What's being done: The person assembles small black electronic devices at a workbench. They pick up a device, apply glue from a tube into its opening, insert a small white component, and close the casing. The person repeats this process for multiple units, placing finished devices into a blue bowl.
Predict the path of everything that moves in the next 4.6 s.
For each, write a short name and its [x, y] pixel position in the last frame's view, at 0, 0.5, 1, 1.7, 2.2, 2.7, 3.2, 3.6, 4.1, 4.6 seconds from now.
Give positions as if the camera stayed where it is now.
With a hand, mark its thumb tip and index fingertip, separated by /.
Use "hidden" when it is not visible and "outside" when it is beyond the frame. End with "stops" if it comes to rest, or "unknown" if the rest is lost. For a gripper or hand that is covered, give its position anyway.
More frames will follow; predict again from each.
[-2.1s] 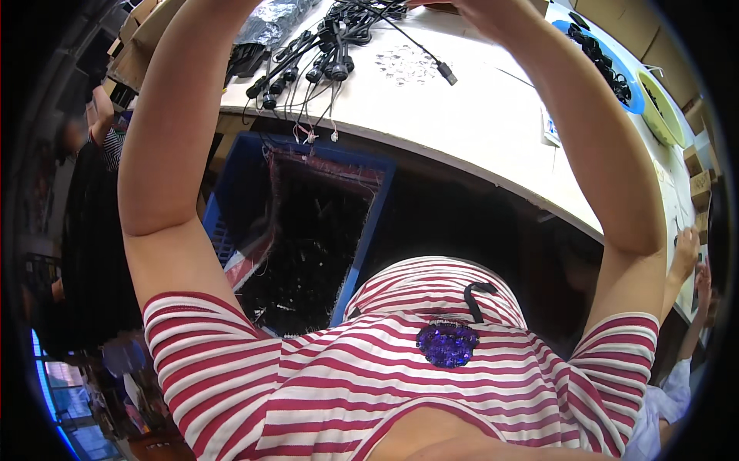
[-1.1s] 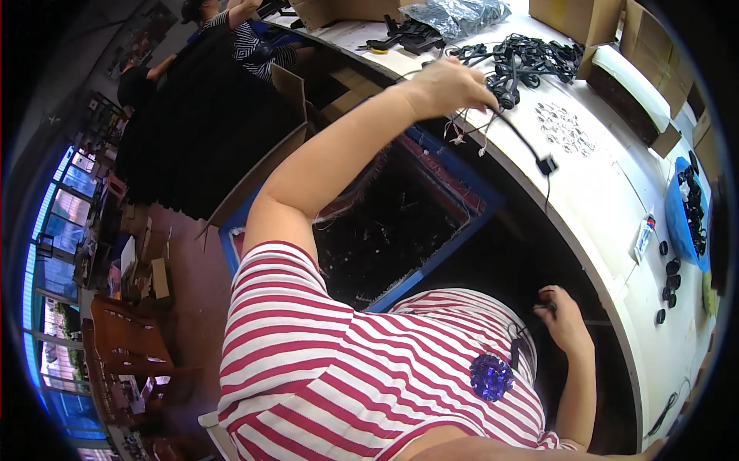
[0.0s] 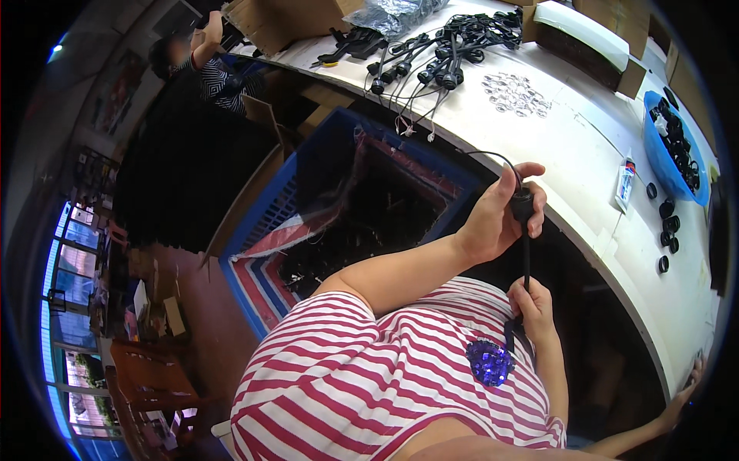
black gooseneck lamp with cord: [525, 240] [523, 233] [503, 206] [464, 151] [522, 211] [547, 247] [543, 266] [544, 278] [541, 278] [545, 271]
left hand: [504, 166]/[541, 177] [505, 177]/[533, 176] [489, 164]/[511, 149] [440, 129]/[470, 109] [521, 217]/[537, 203] [521, 237]/[528, 212] [527, 223]/[529, 220] [528, 235]/[526, 230] stops
right hand: [516, 285]/[512, 297] [515, 286]/[515, 279] [510, 280]/[508, 276] [512, 285]/[516, 290] [549, 244]/[558, 225] [542, 229]/[536, 223] [544, 237]/[533, 236] [538, 246]/[531, 249] [539, 246]/[532, 248] [543, 242]/[536, 243]

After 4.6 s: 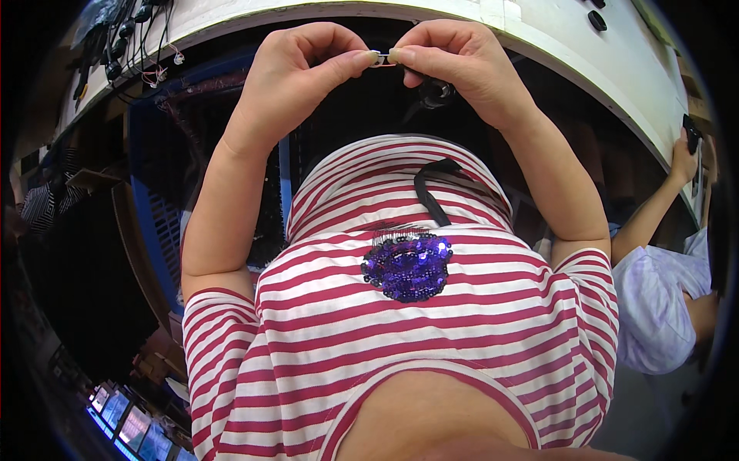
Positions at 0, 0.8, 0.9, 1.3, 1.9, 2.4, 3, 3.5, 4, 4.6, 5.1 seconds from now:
black gooseneck lamp with cord: [434, 92] [398, 84] [401, 88] [394, 64] [387, 72] [403, 82] [336, 68] [325, 49] [333, 82] [345, 89] [346, 89]
white glue tube: outside outside outside outside hidden hidden outside outside [392, 98] [397, 116] [396, 119]
left hand: [369, 61]/[364, 58] [388, 73]/[386, 78] [390, 81]/[387, 85] [384, 62]/[383, 64] [371, 52]/[374, 59] [390, 81]/[374, 32] [368, 78]/[359, 70] [374, 49]/[363, 40] [385, 94]/[383, 71] [394, 107]/[387, 89] [397, 107]/[388, 95]
right hand: [400, 55]/[393, 62] [409, 78]/[403, 76] [408, 78]/[401, 75] [416, 61]/[411, 55] [400, 72]/[400, 59] [399, 49]/[395, 37] outside outside [379, 84]/[402, 80] [384, 95]/[404, 94] [382, 95]/[407, 98]

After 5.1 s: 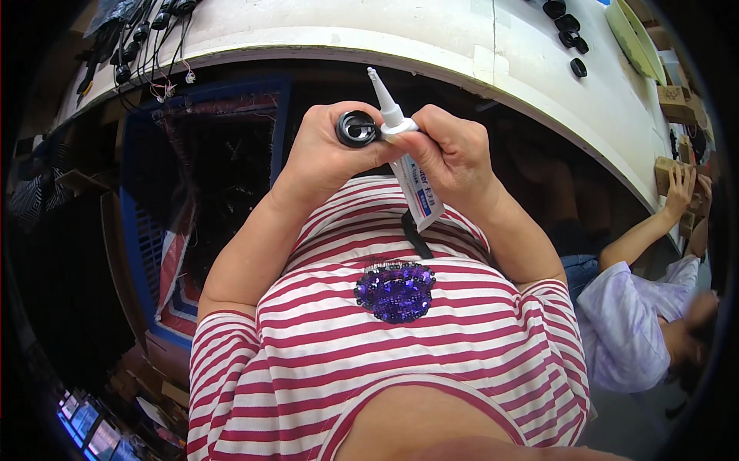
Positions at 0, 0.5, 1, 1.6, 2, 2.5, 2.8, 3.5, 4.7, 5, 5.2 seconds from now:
black gooseneck lamp with cord: [357, 129] [347, 118] [341, 124] [321, 133] [330, 122] [359, 103] [369, 108] [371, 120] [358, 79] [339, 88] [327, 97]
white glue tube: [409, 164] [448, 165] [459, 173] [409, 185] [445, 163] [490, 151] [484, 158] [474, 144] outside stops
left hand: [404, 150]/[395, 138] [398, 148]/[395, 120] [365, 146]/[374, 127] [348, 155]/[356, 134] [366, 144]/[375, 125] [404, 130]/[415, 102] [398, 131]/[408, 107] [390, 131]/[401, 112] [362, 96]/[387, 66] [350, 119]/[368, 64] [343, 134]/[357, 74]
right hand: [391, 138]/[412, 142] [430, 126]/[432, 142] [416, 118]/[418, 153] [358, 139]/[357, 169] [385, 117]/[383, 153] [455, 98]/[432, 128] [440, 107]/[421, 136] [417, 109]/[417, 136] outside [450, 14]/[442, 35] [377, 161]/[364, 133]

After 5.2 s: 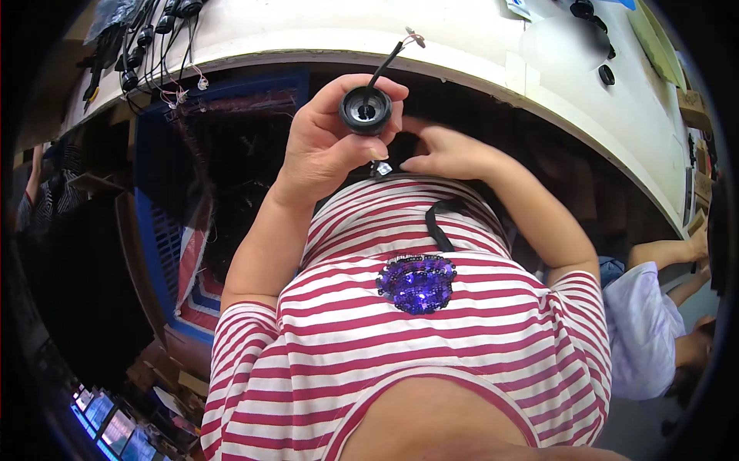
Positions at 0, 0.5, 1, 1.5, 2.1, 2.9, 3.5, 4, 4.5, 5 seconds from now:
black gooseneck lamp with cord: [366, 112] [366, 79] [374, 75] [381, 79] [291, 78] [396, 79] [470, 119] [455, 103] [389, 89] [417, 90]
small clear lens: hidden hidden hidden hidden outside [414, 71] [473, 114] [457, 97] [392, 82] hidden
black ring cap: [606, 76] [606, 76] [606, 76] [606, 76] [606, 76] [606, 76] [606, 76] [583, 58] [457, 25] [447, 79]
left hand: [385, 154]/[395, 86] [394, 114]/[398, 49] [423, 118]/[413, 49] [423, 120]/[414, 53] [304, 104]/[309, 46] [403, 106]/[413, 83] [475, 144]/[477, 120] [468, 135]/[466, 102] [401, 118]/[413, 87] [423, 115]/[428, 93]
right hand: [407, 166]/[392, 135] [393, 165]/[370, 132] [399, 151]/[399, 150] [401, 164]/[403, 157] outside [425, 83]/[408, 55] [543, 112]/[538, 68] [574, 58]/[578, 44] [454, 34]/[464, 7] [457, 99]/[443, 55]

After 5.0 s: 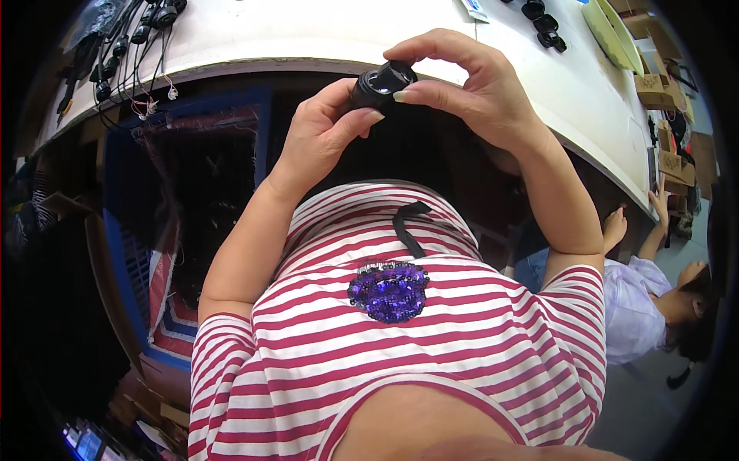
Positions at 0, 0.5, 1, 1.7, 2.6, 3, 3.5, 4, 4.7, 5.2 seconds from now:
black gooseneck lamp with cord: [372, 91] [390, 104] [407, 116] [364, 74] [267, 72] [365, 92] [650, 110] [629, 130] [624, 102] [624, 102]
black ring cap: [398, 76] [412, 97] [435, 113] [405, 77] [271, 51] outside hidden hidden hidden hidden
left hand: [378, 114]/[383, 94] [401, 129]/[402, 110] [421, 144]/[420, 123] [383, 102]/[378, 77] [272, 67]/[299, 63] [342, 16]/outside [346, 82]/[356, 58] [321, 93]/[329, 72] [374, 127]/[383, 110] [192, 13]/outside
right hand: [409, 94]/[394, 55] [418, 120]/[413, 83] [434, 138]/[438, 104] [388, 82]/[423, 72] [371, 116]/[373, 116] [421, 149]/[412, 131] [653, 122]/[653, 117] [634, 115]/[640, 118] [682, 116]/[681, 116] [523, 38]/[521, 36]

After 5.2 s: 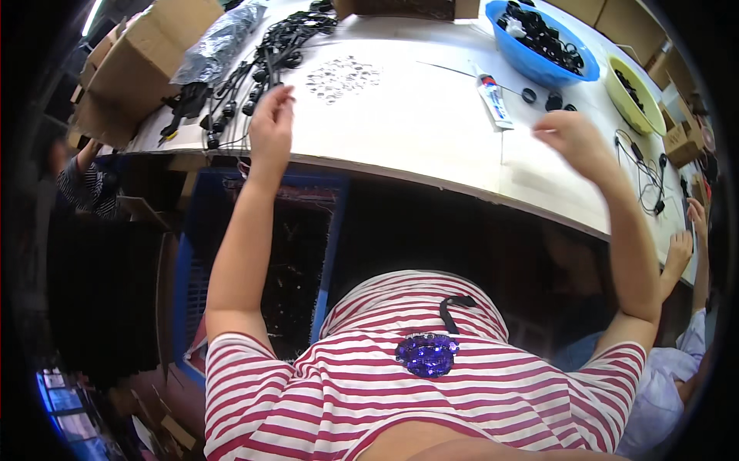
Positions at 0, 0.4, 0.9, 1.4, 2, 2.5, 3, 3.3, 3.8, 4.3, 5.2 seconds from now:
black gooseneck lamp with cord: hidden hidden [223, 104] [219, 124] [163, 83] [350, 184] [379, 211] [366, 199] [318, 177] [432, 225] [437, 234]
left hand: [292, 104]/[293, 93] [278, 89]/[267, 85] [228, 80]/[235, 76] [216, 113]/[211, 122] [164, 96]/[174, 92] [277, 168]/[285, 156] [289, 177]/[324, 148] [308, 178]/[326, 142] [320, 176]/[323, 135] [447, 240]/[447, 215] [446, 249]/[439, 245]
right hand: [542, 135]/[542, 132] [405, 123]/[400, 121] [410, 124]/[405, 122] [409, 123]/[405, 119] [410, 111]/[404, 96] [404, 201]/[410, 177] [416, 250]/[424, 251] [420, 242]/[421, 238] [428, 245]/[424, 234] [432, 210]/[432, 201] [442, 252]/[448, 229]

